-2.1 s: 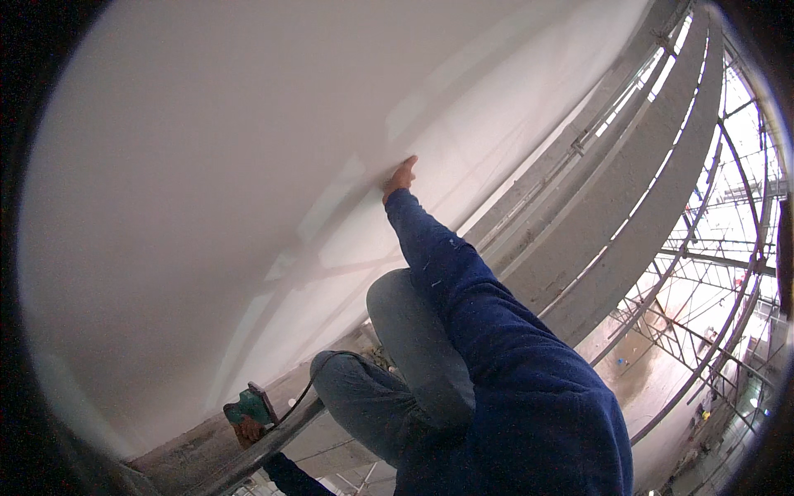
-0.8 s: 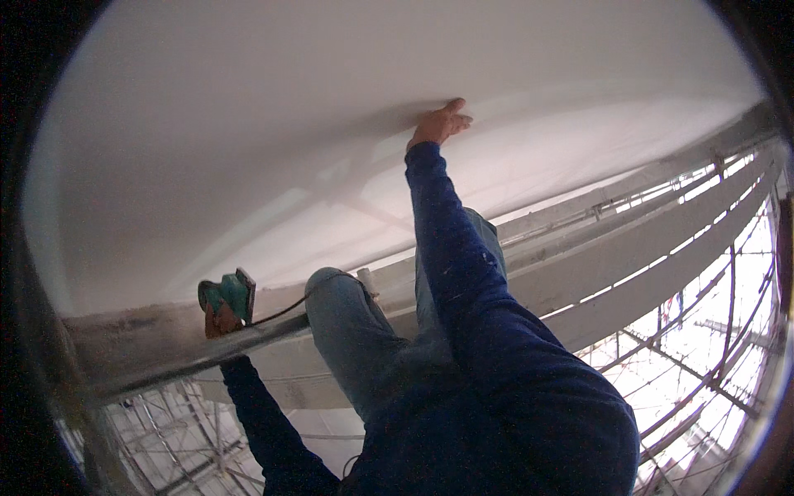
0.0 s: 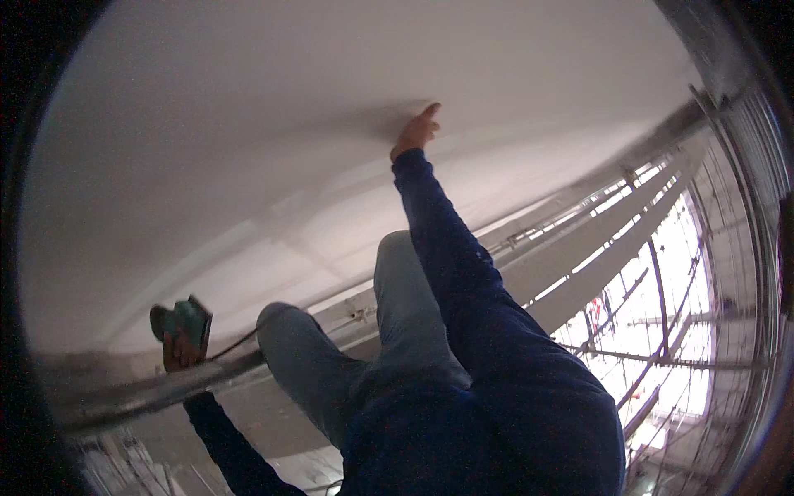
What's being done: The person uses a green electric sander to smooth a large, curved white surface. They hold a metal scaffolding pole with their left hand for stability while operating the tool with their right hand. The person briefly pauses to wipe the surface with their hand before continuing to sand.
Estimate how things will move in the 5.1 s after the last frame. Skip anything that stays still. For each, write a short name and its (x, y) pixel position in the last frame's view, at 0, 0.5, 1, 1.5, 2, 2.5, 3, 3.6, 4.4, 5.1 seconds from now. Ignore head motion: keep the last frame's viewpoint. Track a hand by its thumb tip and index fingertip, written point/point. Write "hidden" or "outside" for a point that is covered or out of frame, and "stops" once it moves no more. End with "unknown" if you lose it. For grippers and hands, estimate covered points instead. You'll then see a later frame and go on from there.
green electric sander: (182, 324) (170, 333) (161, 340) (167, 338) (167, 322) (190, 265) (219, 263) (206, 246) (220, 247) (229, 231)
black power cord: (236, 343) (223, 352) (209, 362) (213, 344) (213, 350) (210, 345) (225, 349) (227, 341) (227, 331) (252, 310)
left hand: (164, 335)/(173, 341) (151, 331)/(159, 329) (173, 344)/(164, 339) (181, 332)/(172, 326) (155, 331)/(158, 329) (172, 291)/(175, 295) (208, 295)/(207, 296) (211, 287)/(210, 285) (217, 276)/(218, 283) (228, 301)/(233, 279)
right hand: (436, 111)/(429, 122) (481, 97)/(493, 111) (461, 154)/(446, 168) (472, 117)/(473, 138) (414, 109)/(444, 118) (187, 277)/(208, 235) (205, 278)/(231, 234) (195, 272)/(210, 217) (213, 261)/(242, 217) (234, 256)/(265, 211)

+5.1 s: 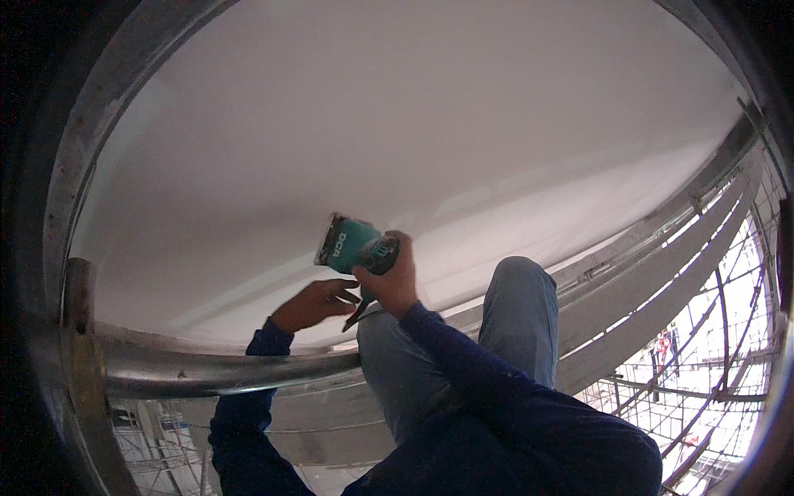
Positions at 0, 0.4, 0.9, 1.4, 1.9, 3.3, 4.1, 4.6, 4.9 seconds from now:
green electric sander: (356, 247) (389, 157) (399, 141) (332, 135) (467, 138) (418, 72) (403, 77) (495, 32) (551, 33)
black power cord: (370, 314) (422, 307) (411, 302) (408, 314) (434, 290) (429, 273) (426, 278) (487, 234) (509, 232)
left hand: (350, 303)/(353, 287) (141, 364)/(178, 361) (193, 419)/(171, 372) (210, 411)/(175, 357) (205, 410)/(176, 358) (217, 408)/(183, 356) (250, 428)/(212, 406) (465, 350)/(461, 342) (455, 357)/(451, 350)
right hand: (358, 267)/(389, 234) (397, 212)/(402, 168) (399, 178)/(412, 135) (347, 188)/(318, 145) (461, 169)/(500, 136) (415, 102)/(456, 40) (405, 114)/(436, 49) (466, 41)/outside (534, 38)/(606, 11)

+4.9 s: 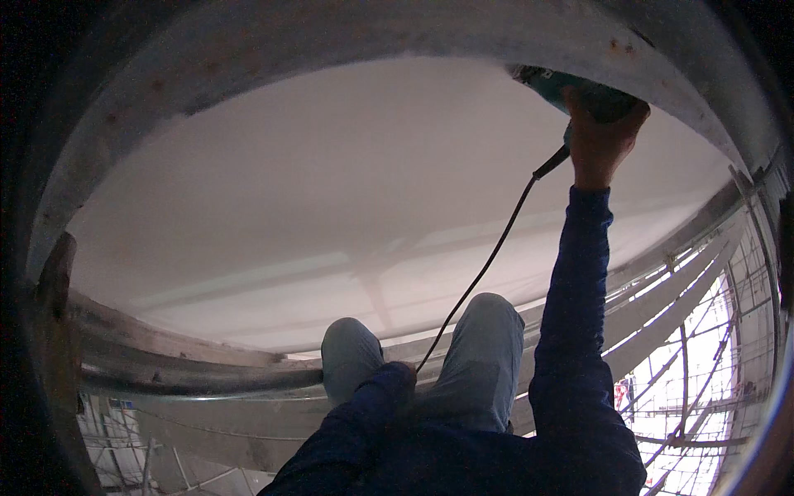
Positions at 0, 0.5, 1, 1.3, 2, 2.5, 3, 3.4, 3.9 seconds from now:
green electric sander: (576, 92) (561, 61) (435, 45) (543, 66) (595, 96) (471, 89) (259, 137) (435, 98) (448, 111)
black power cord: (484, 270) (466, 257) (374, 257) (391, 234) (448, 246) (437, 242) (389, 326) (396, 282) (428, 276)
left hand: (415, 386)/(411, 378) (417, 379)/(409, 370) (446, 313)/(439, 301) (498, 238)/(494, 248) (521, 235)/(515, 236) (455, 289)/(451, 288) (339, 409)/(337, 391) (128, 394)/(125, 379) (135, 388)/(104, 327)
right hand: (559, 93)/(632, 81) (540, 55)/(617, 46) (429, 72)/(467, 45) (520, 74)/(590, 62) (598, 64)/(644, 73) (506, 33)/(560, 34) (279, 138)/(283, 76) (422, 135)/(477, 83) (429, 140)/(502, 116)

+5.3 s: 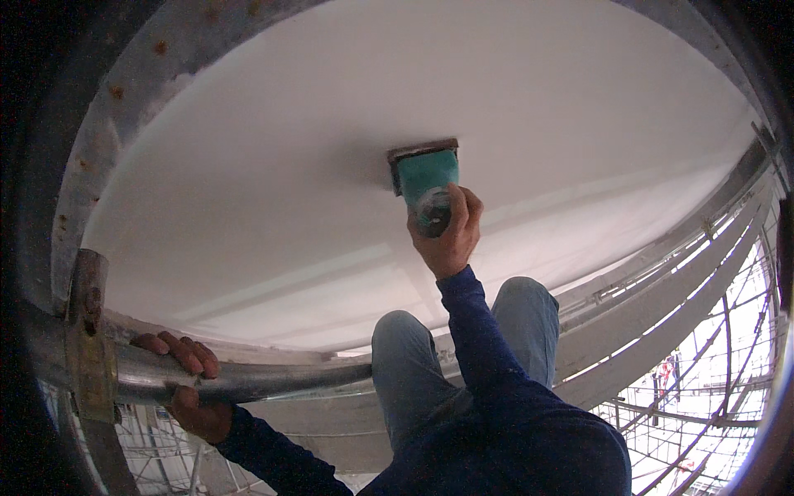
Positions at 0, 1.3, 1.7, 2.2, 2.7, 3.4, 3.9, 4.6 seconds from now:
green electric sander: (427, 182) (381, 130) (420, 204) (423, 85) (448, 228) (422, 257) (407, 181) (398, 243)
black power cord: hidden hidden hidden hidden (407, 288) (370, 292) (454, 313) (364, 294)
left hand: (189, 386)/(161, 341) (185, 383)/(156, 337) (186, 383)/(156, 340) (178, 365)/(153, 328) (163, 380)/(141, 341) (163, 392)/(136, 350) (161, 386)/(137, 344) (136, 371)/(114, 333)
right hand: (412, 205)/(454, 177) (365, 165)/(418, 126) (402, 222)/(451, 206) (408, 115)/(474, 88) (446, 234)/(471, 240) (433, 262)/(434, 265) (380, 205)/(445, 191) (386, 254)/(418, 257)

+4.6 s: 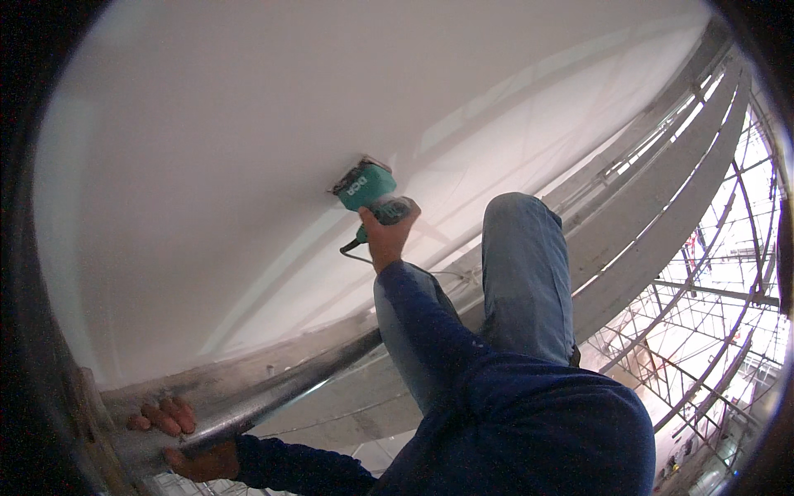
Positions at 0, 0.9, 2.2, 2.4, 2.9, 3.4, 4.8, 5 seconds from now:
green electric sander: (371, 192) (448, 143) (367, 151) (382, 180) (415, 105) outside outside outside
black power cord: (357, 258) (424, 212) (450, 223) (466, 213) (401, 227) (496, 189) (493, 323) (501, 337)
left hand: (170, 443)/(141, 419) (161, 457)/(138, 427) (152, 459)/(132, 429) (152, 464)/(132, 432) (160, 461)/(139, 434) (173, 448)/(147, 419) (208, 441)/(180, 421) (205, 435)/(185, 420)
right hand: (363, 208)/(399, 198) (456, 151)/(475, 154) (357, 177)/(409, 159) (374, 195)/(411, 185) (407, 127)/(456, 115) (290, 40)/outside outside unknown

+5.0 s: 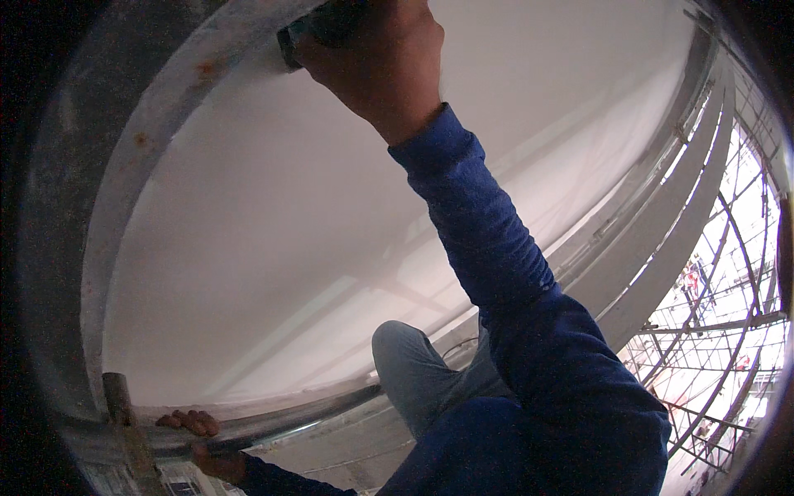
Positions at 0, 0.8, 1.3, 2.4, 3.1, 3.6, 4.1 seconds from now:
green electric sander: (316, 27) (438, 188) (428, 231) (391, 170) (447, 177) (396, 91) (423, 212)
black power cord: (459, 345) (423, 270) (399, 283) (447, 230) (421, 257) (489, 217) (400, 284)
left hand: (192, 436)/(175, 421) (150, 440)/(135, 422) (115, 408)/(108, 379) (100, 412)/(101, 388) (112, 424)/(114, 402) (120, 417)/(122, 397) (126, 423)/(124, 405)
right hand: (298, 22)/outside (436, 198)/(466, 195) (439, 232)/(445, 238) (381, 191)/(423, 172) (451, 184)/(472, 186) (389, 120)/(439, 91) (425, 218)/(447, 220)

